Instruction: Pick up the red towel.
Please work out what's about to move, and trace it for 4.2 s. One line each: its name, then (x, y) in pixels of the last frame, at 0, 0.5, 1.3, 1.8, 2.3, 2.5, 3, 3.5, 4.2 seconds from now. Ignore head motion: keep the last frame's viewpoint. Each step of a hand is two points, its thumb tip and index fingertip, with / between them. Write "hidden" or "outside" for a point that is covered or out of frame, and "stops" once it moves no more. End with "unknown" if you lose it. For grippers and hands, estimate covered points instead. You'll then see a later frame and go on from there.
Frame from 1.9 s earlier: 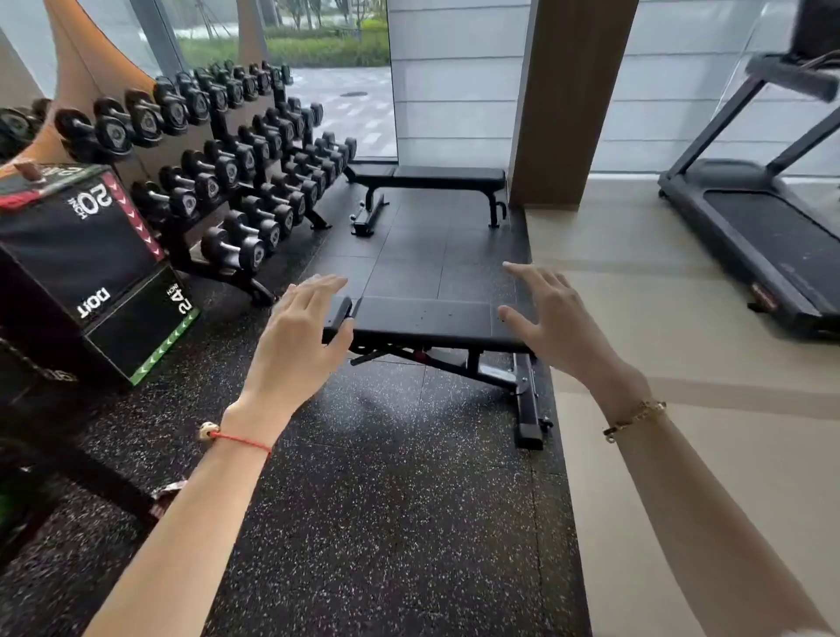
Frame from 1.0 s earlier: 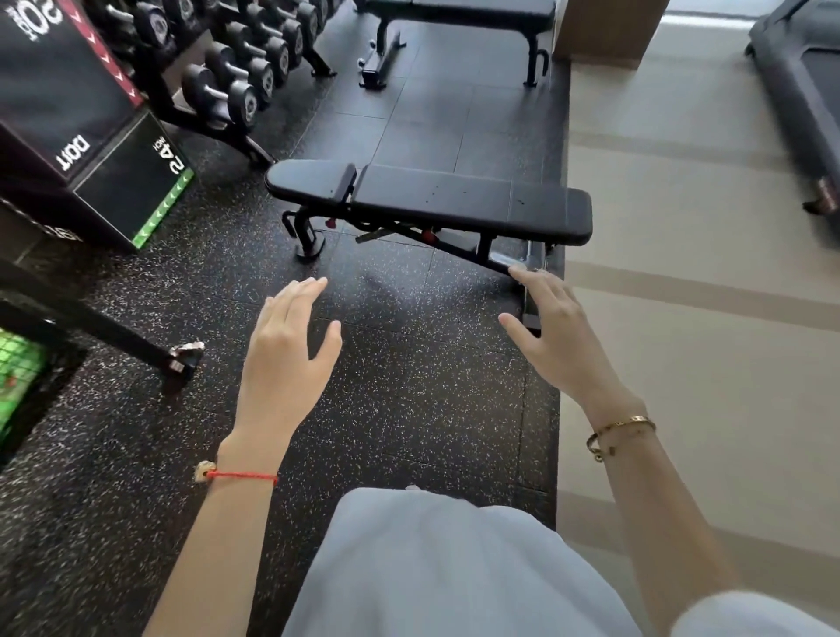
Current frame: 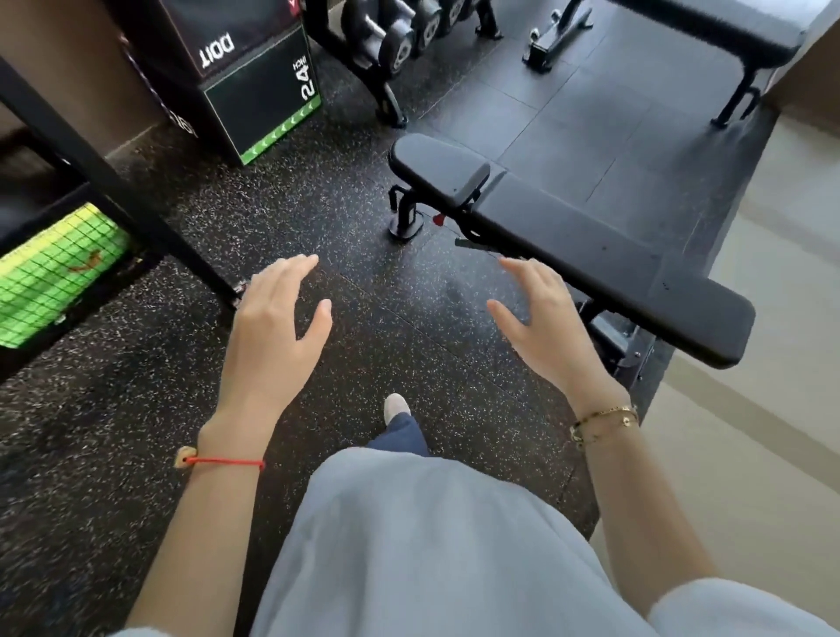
left hand: (322, 302)/(313, 259) (228, 111)/(216, 80) outside outside outside outside outside outside outside
right hand: (491, 301)/(502, 259) (373, 108)/(375, 82) outside outside outside outside outside outside outside

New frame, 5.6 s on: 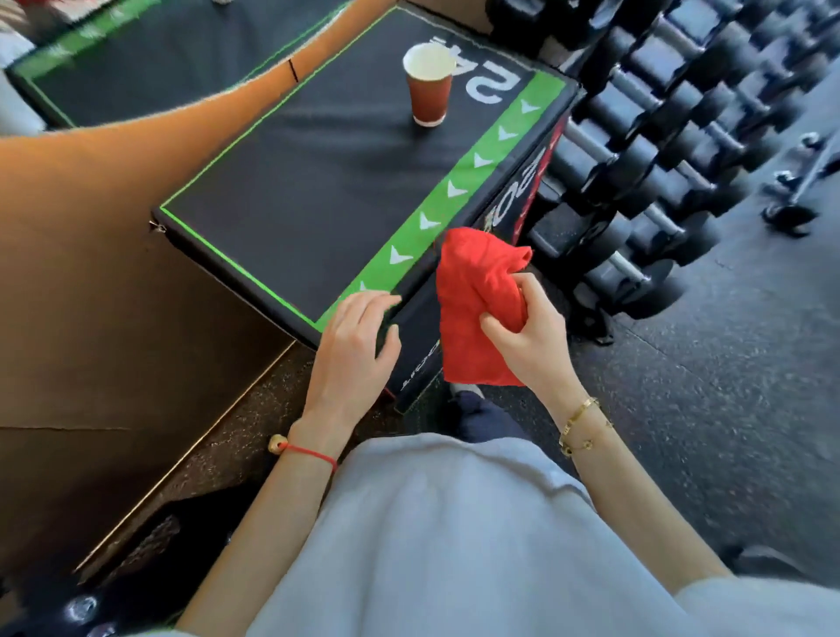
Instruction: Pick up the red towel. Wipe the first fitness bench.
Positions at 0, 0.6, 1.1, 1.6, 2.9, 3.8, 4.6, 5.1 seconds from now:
red towel: (478, 305) (665, 525) outside outside outside outside outside outside
left hand: (389, 328)/(394, 301) (569, 460)/(589, 439) outside outside outside (776, 603)/(783, 592) (770, 602)/(781, 594) (768, 602)/(780, 592)
right hand: (487, 318)/(494, 291) (657, 533)/(687, 523) outside outside outside outside/(830, 626) outside outside

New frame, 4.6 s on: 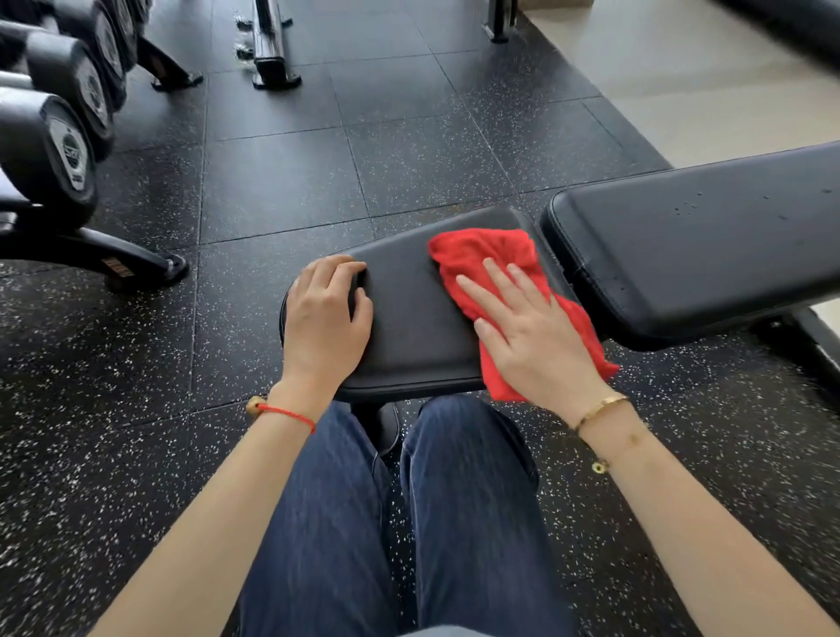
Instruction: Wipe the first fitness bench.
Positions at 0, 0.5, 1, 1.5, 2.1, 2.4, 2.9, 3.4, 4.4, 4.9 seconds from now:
red towel: (505, 305) (494, 298) (483, 288) (478, 288) (467, 266) (461, 293) (382, 334) (475, 303) (503, 254) (517, 274)
left hand: (356, 294)/(358, 271) (355, 295)/(357, 270) (355, 293)/(358, 271) (355, 294)/(358, 271) (353, 294)/(356, 271) (331, 307)/(332, 281) (277, 333)/(276, 296) (359, 302)/(360, 271) (390, 295)/(389, 269) (388, 296)/(388, 269)
right hand: (484, 322)/(468, 278) (458, 323)/(442, 277) (446, 310)/(433, 261) (439, 310)/(435, 252) (422, 266)/(411, 222) (427, 304)/(416, 255) (343, 357)/(317, 312) (433, 317)/(422, 266) (478, 245)/(468, 208) (493, 266)/(482, 227)

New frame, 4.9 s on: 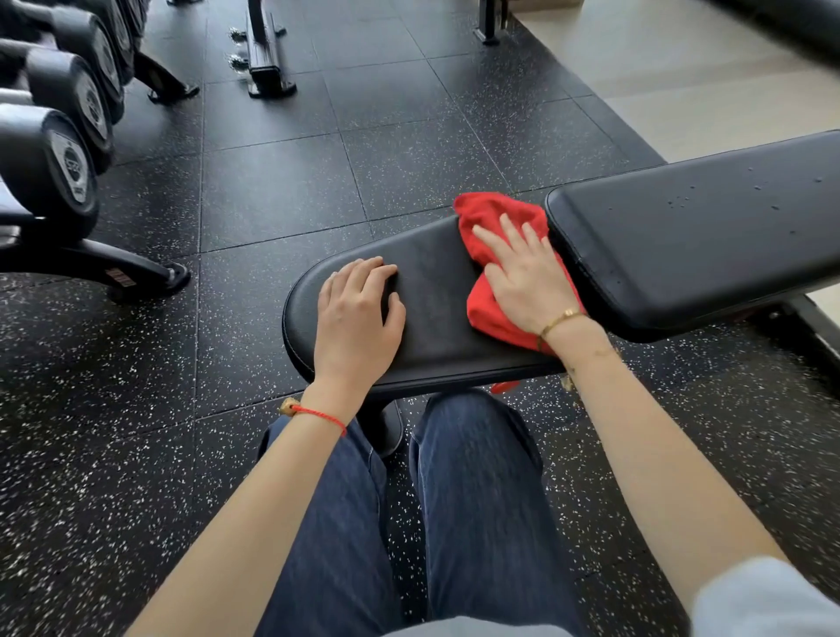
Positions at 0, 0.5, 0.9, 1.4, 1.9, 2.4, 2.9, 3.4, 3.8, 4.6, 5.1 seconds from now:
red towel: (514, 271) (511, 290) (473, 272) (482, 281) (535, 270) (620, 248) (662, 226) (680, 246) (641, 247) (684, 253) (631, 256)
left hand: (389, 296)/(388, 270) (385, 298)/(384, 273) (386, 298)/(384, 274) (389, 303)/(384, 274) (467, 282)/(465, 254) (554, 274)/(536, 245) stops
right hand: (491, 264)/(479, 225) (492, 293)/(473, 252) (445, 276)/(424, 238) (461, 282)/(441, 245) (529, 269)/(515, 225) (591, 257)/(576, 215) (641, 232)/(626, 198) (661, 253)/(638, 218) (619, 257)/(595, 220) (668, 262)/(645, 225) (611, 267)/(584, 232)

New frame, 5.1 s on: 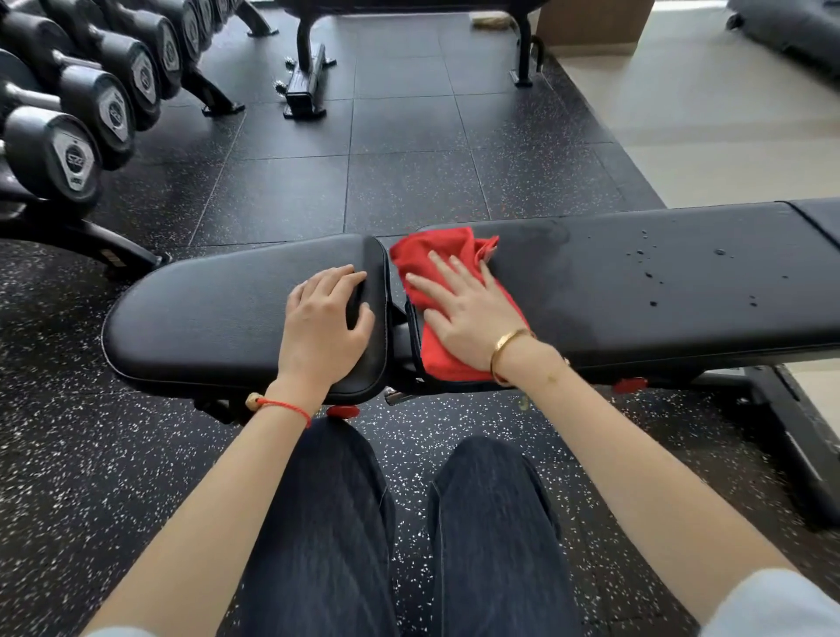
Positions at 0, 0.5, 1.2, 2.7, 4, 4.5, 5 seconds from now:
red towel: (455, 299) (465, 296) (512, 281) (607, 286) (632, 287) (580, 296) (600, 291)
left hand: (363, 304)/(360, 276) (362, 304)/(359, 276) (369, 301)/(366, 275) (494, 300)/(486, 284) (496, 300)/(490, 276) stops
right hand: (428, 307)/(411, 268) (438, 300)/(422, 261) (490, 281)/(481, 244) (589, 290)/(572, 252) (615, 291)/(598, 252) (561, 302)/(541, 263) (573, 297)/(556, 256)

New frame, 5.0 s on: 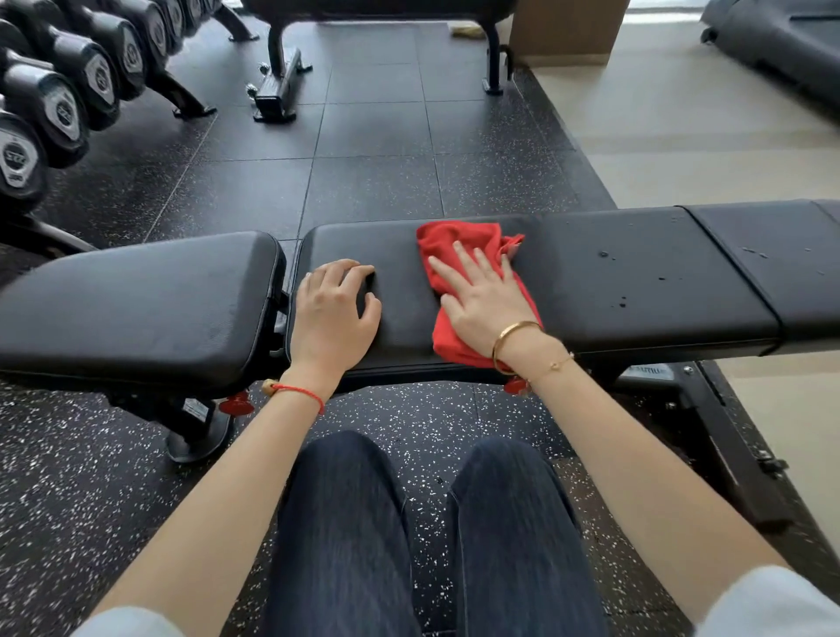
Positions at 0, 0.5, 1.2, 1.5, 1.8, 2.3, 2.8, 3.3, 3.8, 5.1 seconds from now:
red towel: (475, 289) (519, 255) (527, 255) (516, 309) (574, 260) (630, 279) (574, 288) (544, 280) (582, 273) (501, 259)
left hand: (367, 295)/(366, 273) (369, 295)/(368, 274) (369, 296)/(367, 273) (368, 295)/(366, 272) (388, 292)/(391, 274) (479, 296)/(471, 271) (477, 295)/(470, 271) (478, 297)/(471, 271) (480, 296)/(472, 272) (402, 299)/(398, 275)
right hand: (447, 294)/(435, 253) (492, 254)/(488, 220) (501, 256)/(495, 221) (498, 307)/(484, 265) (550, 256)/(544, 224) (608, 271)/(603, 237) (557, 289)/(541, 251) (528, 281)/(512, 244) (557, 271)/(550, 235) (474, 255)/(466, 220)

